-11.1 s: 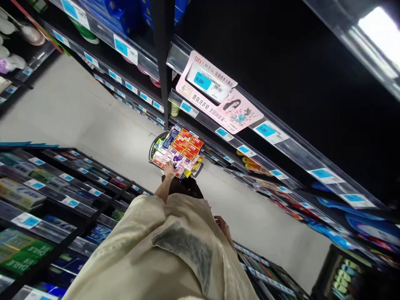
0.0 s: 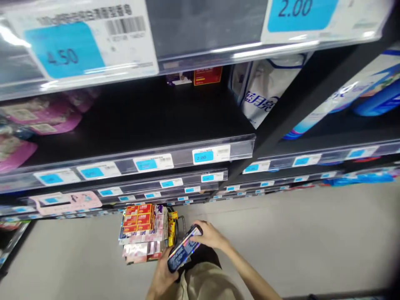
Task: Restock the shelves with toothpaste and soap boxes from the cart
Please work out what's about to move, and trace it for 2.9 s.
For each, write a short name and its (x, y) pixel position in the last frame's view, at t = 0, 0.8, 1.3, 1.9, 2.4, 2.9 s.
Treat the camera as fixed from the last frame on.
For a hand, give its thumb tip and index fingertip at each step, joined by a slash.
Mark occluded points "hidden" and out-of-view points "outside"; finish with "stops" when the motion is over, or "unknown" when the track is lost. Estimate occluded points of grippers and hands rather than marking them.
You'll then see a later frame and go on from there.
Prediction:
dark blue toothpaste box: (185, 248) outside outside outside outside outside
right hand: (192, 238)/(191, 225) outside/(184, 299) outside outside outside outside

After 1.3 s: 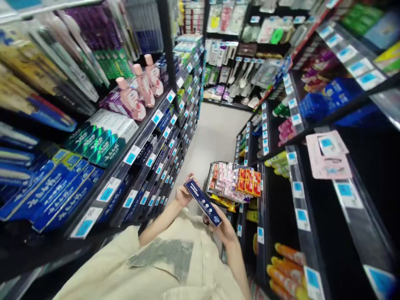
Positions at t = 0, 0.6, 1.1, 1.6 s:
dark blue toothpaste box: (203, 202) (223, 198) (219, 197) (213, 209)
left hand: (189, 194)/(194, 176) (205, 193)/(202, 185) (205, 195)/(201, 194) (208, 215)/(203, 206)
right hand: (215, 209)/(208, 204) (237, 201)/(241, 189) (235, 197)/(236, 184) (222, 207)/(220, 194)

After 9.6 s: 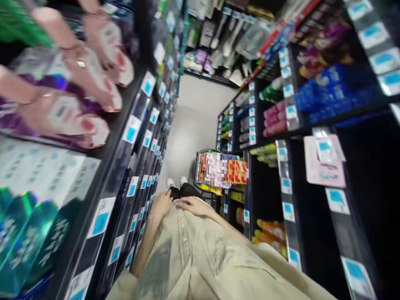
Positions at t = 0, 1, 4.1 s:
left hand: (171, 198)/(172, 194) (220, 236)/(219, 228) (252, 201)/(257, 190)
right hand: (180, 204)/(176, 202) (234, 227)/(232, 219) (272, 211)/(263, 204)

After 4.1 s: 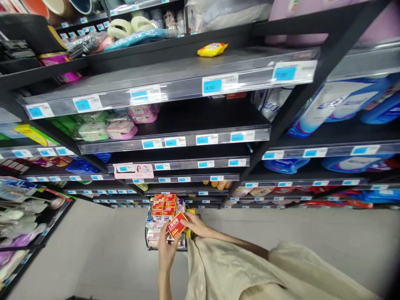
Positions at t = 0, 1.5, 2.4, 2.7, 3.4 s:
red soap box: (177, 225) (247, 211) (247, 211) (243, 215) (226, 217)
left hand: (178, 233)/(169, 221) (238, 221)/(231, 214) (259, 230)/(232, 207) (258, 228)/(227, 206) (215, 219)/(230, 213)
right hand: (180, 221)/(179, 219) (249, 224)/(251, 200) (246, 224)/(250, 204) (246, 231)/(246, 208) (237, 225)/(243, 226)

